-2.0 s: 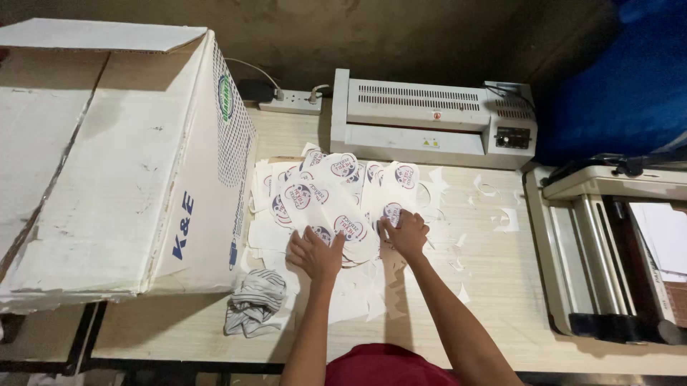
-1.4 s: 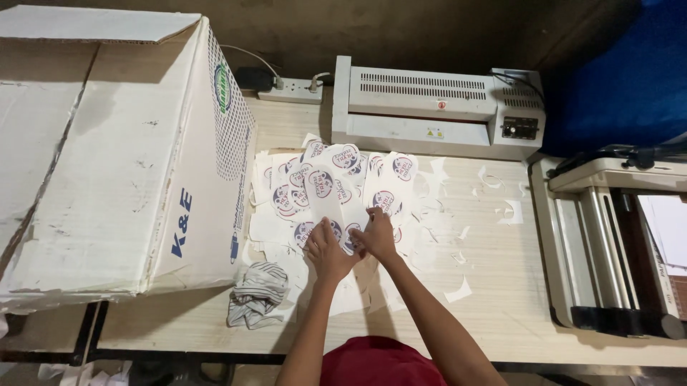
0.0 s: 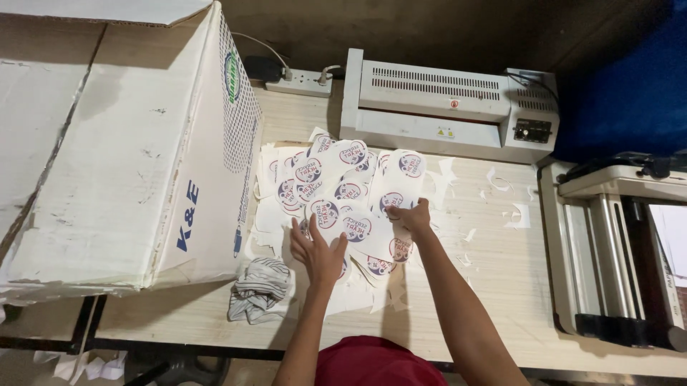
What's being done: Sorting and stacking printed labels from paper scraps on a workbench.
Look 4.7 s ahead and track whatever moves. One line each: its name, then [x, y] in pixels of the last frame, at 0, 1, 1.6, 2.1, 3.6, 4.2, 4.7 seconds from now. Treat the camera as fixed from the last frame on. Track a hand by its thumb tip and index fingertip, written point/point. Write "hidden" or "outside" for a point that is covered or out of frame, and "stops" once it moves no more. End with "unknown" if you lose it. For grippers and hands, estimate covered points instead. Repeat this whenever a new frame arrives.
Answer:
stack of printed oblong labels: [400, 186] [388, 218] [332, 234] [343, 236] [373, 234] [387, 240] [388, 288]
small bunch of printed labels: hidden hidden [382, 235] [397, 225] [429, 211] hidden hidden
left hand: [346, 237]/[313, 215] [384, 217]/[400, 218] [325, 236]/[339, 220] [339, 232]/[353, 222] [370, 231]/[387, 233] [383, 240]/[406, 232] [381, 267]/[409, 262]
right hand: [388, 207]/[413, 202] [393, 248]/[406, 209] [370, 274]/[399, 233] [403, 266]/[426, 239] [433, 248]/[429, 232] [377, 273]/[424, 238] [391, 221]/[388, 216]

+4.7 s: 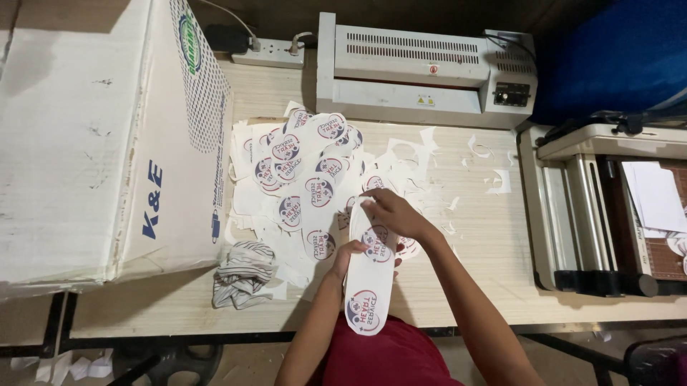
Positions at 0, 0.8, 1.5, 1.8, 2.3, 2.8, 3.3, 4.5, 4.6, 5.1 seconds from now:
stack of printed oblong labels: [369, 268] [370, 268] [346, 248] [329, 235] [324, 227] [358, 235] [365, 252] [420, 213] [419, 214] [421, 234]
small bunch of printed labels: hidden [381, 202] [385, 212] [388, 223] [386, 209] hidden hidden hidden hidden hidden
printed oblong label: [319, 218] [319, 218] [319, 218] [319, 218] [319, 218] [319, 218] [319, 218] [321, 210] [323, 209] [389, 225]
left hand: [362, 247]/[391, 240] [355, 253]/[395, 247] [342, 253]/[366, 238] [331, 243]/[345, 224] [326, 225]/[341, 224] [354, 236]/[377, 235] [358, 248]/[386, 240] [341, 225]/[302, 203] [340, 226]/[303, 202] [399, 228]/[377, 204]
right hand: [370, 200]/[367, 195] [371, 209]/[368, 203] [375, 234]/[404, 199] [373, 239]/[406, 211] [398, 203]/[399, 185] [366, 213]/[386, 183] [372, 210]/[386, 184] [426, 229]/[433, 216] [423, 235]/[434, 224] [419, 232]/[431, 223]

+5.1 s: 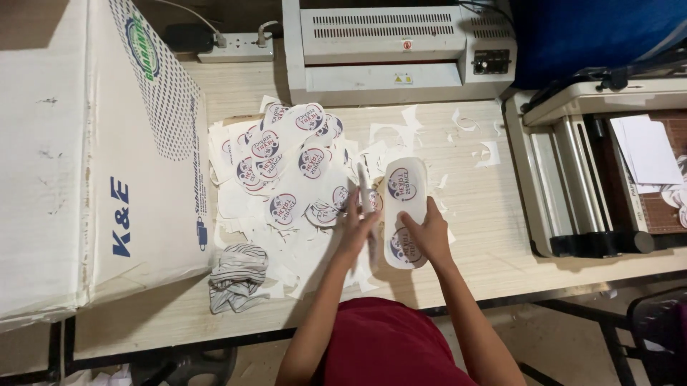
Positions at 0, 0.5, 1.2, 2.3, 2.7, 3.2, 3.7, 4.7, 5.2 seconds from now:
stack of printed oblong labels: [405, 213] [400, 224] [421, 221] [392, 214] [391, 214] [404, 216] [393, 211] [400, 217] [398, 204]
left hand: [380, 211]/[357, 188] [387, 217]/[386, 195] [335, 192]/[291, 167] [385, 203]/[380, 189] [386, 212]/[378, 200] [281, 157]/[250, 131] [323, 183]/[291, 158] [316, 208]/[316, 190] [371, 218]/[365, 201]
right hand: [402, 212]/[413, 201] [403, 222]/[407, 211] [430, 220]/[431, 207] [395, 213]/[396, 196] [389, 217]/[398, 199] [399, 219]/[409, 203] [390, 214]/[398, 201] [398, 218]/[407, 204] [421, 204]/[407, 200]

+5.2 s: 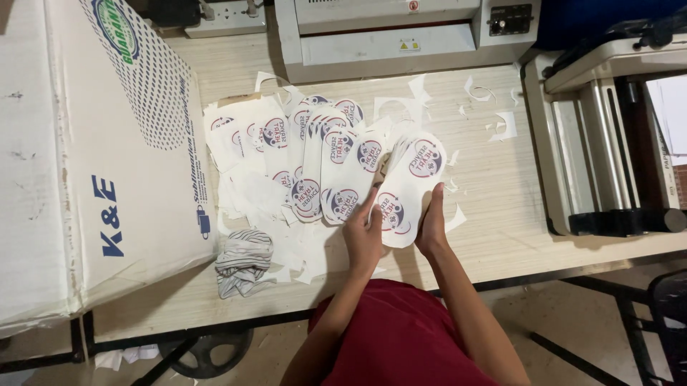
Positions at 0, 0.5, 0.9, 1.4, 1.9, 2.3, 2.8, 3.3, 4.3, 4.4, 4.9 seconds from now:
stack of printed oblong labels: [408, 189] [345, 203] [289, 193] [339, 193] [359, 196] [338, 198] [287, 183] [332, 209] [335, 197] [344, 193] [319, 199]
small bunch of printed labels: [355, 178] [355, 178] [335, 180] [365, 178] [426, 172] hidden hidden hidden hidden hidden hidden
small bunch of printed labels: hidden hidden hidden hidden hidden hidden [339, 170] [370, 187] [409, 175] [386, 181] hidden
left hand: [378, 206]/[372, 187] [335, 205]/[350, 207] [285, 195]/[294, 192] [331, 196]/[343, 199] [351, 202]/[366, 202] [336, 198]/[349, 196] [289, 184]/[284, 171] [333, 209]/[336, 210] [337, 197]/[346, 195] [345, 191]/[360, 193] [321, 203]/[337, 195]
right hand: [433, 188]/[418, 183] [368, 195]/[379, 172] [343, 180]/[368, 168] [364, 183]/[388, 161] [426, 175]/[435, 153] [357, 191]/[358, 168] [339, 173]/[347, 164] [372, 183]/[389, 176] [413, 171]/[424, 151] [396, 177]/[410, 157] [372, 194]/[404, 175]

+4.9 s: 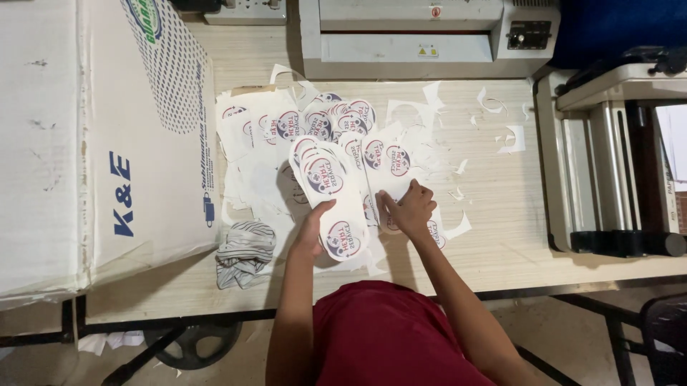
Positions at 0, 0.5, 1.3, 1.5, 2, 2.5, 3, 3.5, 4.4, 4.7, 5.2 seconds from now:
stack of printed oblong labels: [331, 198] [315, 193] [329, 186] [341, 184] [356, 194] [362, 184] [365, 186] [431, 182] [442, 195] [446, 202] [446, 206]
small bunch of printed labels: [384, 177] [364, 176] [397, 161] [362, 168] hidden hidden hidden hidden hidden hidden hidden
left hand: [333, 202]/[348, 196] [318, 196]/[317, 188] [336, 191]/[342, 189] [344, 182]/[366, 186] [356, 200]/[366, 201] [368, 203]/[366, 194] [371, 201]/[365, 189] [422, 198]/[410, 161] [421, 202]/[417, 165] [416, 198]/[415, 181] [421, 183]/[418, 173]
right hand: [381, 198]/[415, 182] [360, 203]/[393, 171] [379, 180]/[410, 153] [344, 208]/[375, 161] [358, 201]/[393, 159] [346, 198]/[382, 124] [342, 210]/[382, 172] [423, 199]/[437, 177] [451, 209]/[438, 185] [486, 204]/[498, 190] [503, 202]/[487, 207]

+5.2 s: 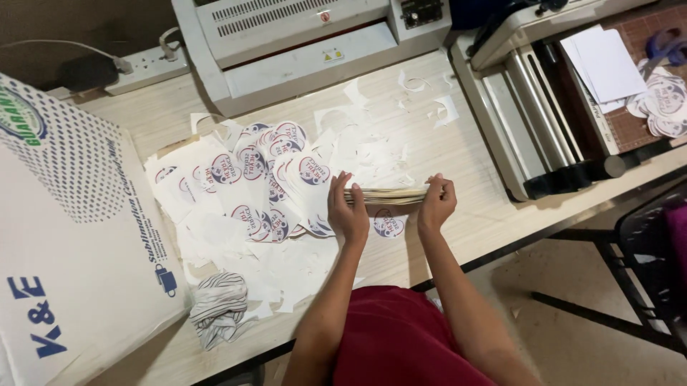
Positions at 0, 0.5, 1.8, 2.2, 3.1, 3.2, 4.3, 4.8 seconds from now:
stack of printed oblong labels: [389, 197] [387, 196] [328, 177] [249, 218] [273, 222] [276, 223] [267, 237] [272, 238]
small bunch of printed labels: [306, 191] [306, 191] hidden [310, 189] [316, 187] [294, 206] hidden hidden
small bunch of printed labels: hidden hidden hidden [263, 145] [263, 145] [263, 145] [278, 174] [267, 173]
left hand: [354, 185]/[350, 176] [346, 183]/[349, 177] [283, 189]/[285, 175] [241, 215]/[244, 208] [271, 217]/[268, 206] [265, 214]/[279, 206] [261, 223]/[258, 218] [266, 225]/[258, 216]
right hand: [440, 175]/[429, 184] [436, 174]/[424, 188] [357, 186]/[367, 168] [315, 204]/[333, 175] [303, 197]/[313, 166] [291, 215]/[301, 183] [290, 205]/[312, 173] [294, 198]/[295, 179]

